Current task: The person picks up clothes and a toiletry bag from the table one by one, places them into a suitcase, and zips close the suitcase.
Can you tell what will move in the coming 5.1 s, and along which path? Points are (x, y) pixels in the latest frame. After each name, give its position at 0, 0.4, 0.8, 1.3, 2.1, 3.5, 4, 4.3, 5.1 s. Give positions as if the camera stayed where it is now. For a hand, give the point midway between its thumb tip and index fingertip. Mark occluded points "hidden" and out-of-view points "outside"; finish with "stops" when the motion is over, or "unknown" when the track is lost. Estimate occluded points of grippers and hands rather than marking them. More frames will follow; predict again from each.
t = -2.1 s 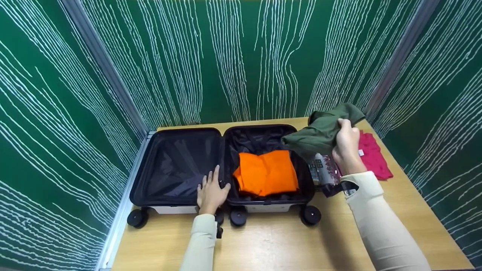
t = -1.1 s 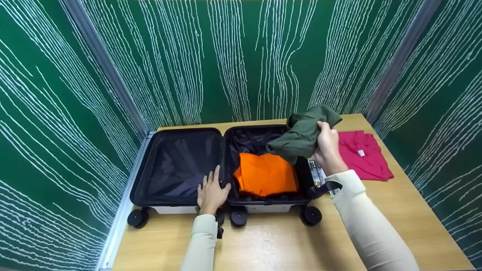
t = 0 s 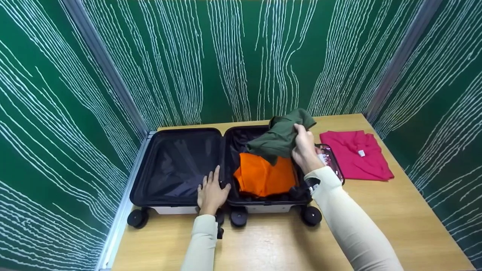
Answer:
dark green shirt: (281, 136) (271, 136) (264, 134) (259, 131) (264, 136) (279, 159) hidden hidden (281, 162)
right hand: (304, 122) (297, 122) (290, 120) (284, 118) (287, 127) (306, 168) unknown

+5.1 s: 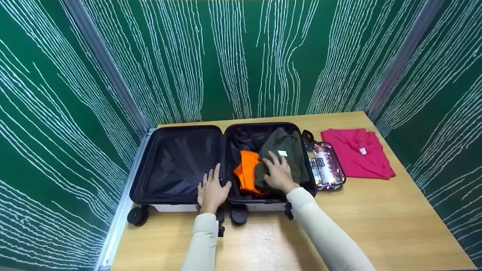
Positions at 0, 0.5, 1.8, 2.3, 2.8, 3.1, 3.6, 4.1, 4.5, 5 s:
right hand: (275, 166) (280, 167) (311, 149) (354, 166) (357, 177) (356, 179) (356, 179) (356, 179) (359, 182) (354, 184)

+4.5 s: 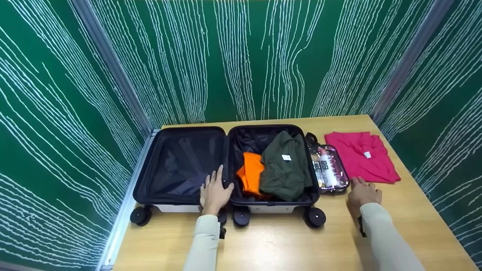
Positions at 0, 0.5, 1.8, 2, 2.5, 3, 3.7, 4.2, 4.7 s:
pink shirt: (364, 157) (365, 157) (368, 161) (370, 164) (370, 168) (371, 168) (374, 173) stops
right hand: (362, 185) (357, 188) (371, 189) (372, 190) (372, 186) (368, 184) (366, 188) (364, 186) (368, 184)

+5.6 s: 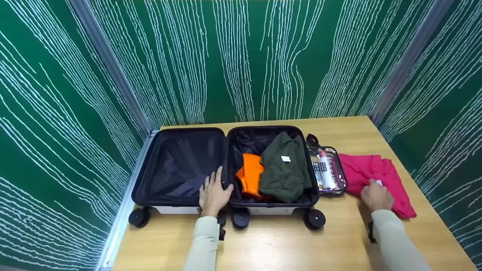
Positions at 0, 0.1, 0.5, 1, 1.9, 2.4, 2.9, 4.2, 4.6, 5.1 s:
pink shirt: (377, 181) (377, 183) (380, 188) (382, 190) (381, 182) (380, 175) (375, 165) (367, 156) (364, 153) (363, 150)
right hand: (377, 185) (378, 187) (378, 191) (382, 191) (380, 185) (383, 180) (387, 172) (390, 154) (388, 150) (388, 149)

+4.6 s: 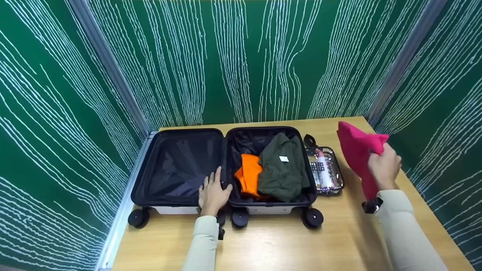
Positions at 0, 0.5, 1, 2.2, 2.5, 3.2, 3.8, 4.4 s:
pink shirt: (361, 152) (359, 149) (353, 147) (329, 141) (323, 139) (309, 135) (301, 130) (295, 124)
right hand: (383, 149) (384, 148) (377, 145) (352, 137) (348, 137) (335, 134) (326, 129) (318, 123)

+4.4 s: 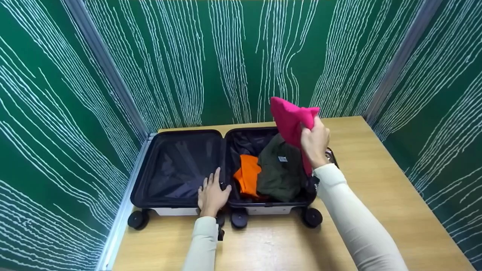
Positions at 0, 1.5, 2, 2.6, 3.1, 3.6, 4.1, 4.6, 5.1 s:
pink shirt: (293, 124) (271, 151) (268, 160) (264, 168) (262, 173) stops
right hand: (316, 123) (277, 150) (264, 165) (258, 186) (258, 190) (260, 194) (259, 195) (273, 176) (327, 161)

